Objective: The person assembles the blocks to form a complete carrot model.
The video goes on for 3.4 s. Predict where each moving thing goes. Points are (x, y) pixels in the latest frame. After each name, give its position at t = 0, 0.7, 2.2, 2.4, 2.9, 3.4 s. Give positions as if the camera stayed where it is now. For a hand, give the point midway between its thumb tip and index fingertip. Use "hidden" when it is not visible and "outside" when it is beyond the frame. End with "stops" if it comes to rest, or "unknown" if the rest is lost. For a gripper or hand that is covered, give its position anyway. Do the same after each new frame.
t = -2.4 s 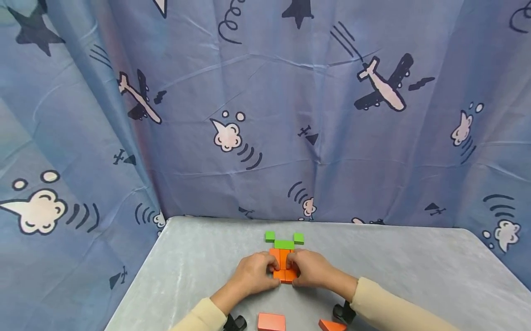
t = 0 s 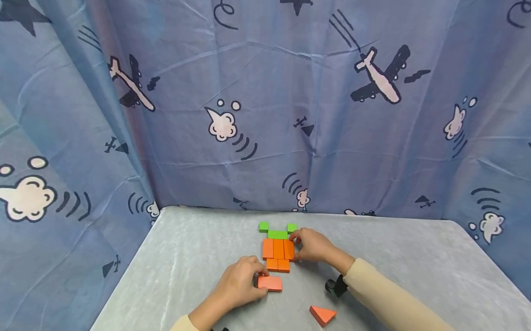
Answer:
left hand: (276, 283) (283, 276) (327, 312) (331, 314) (334, 315) (328, 317)

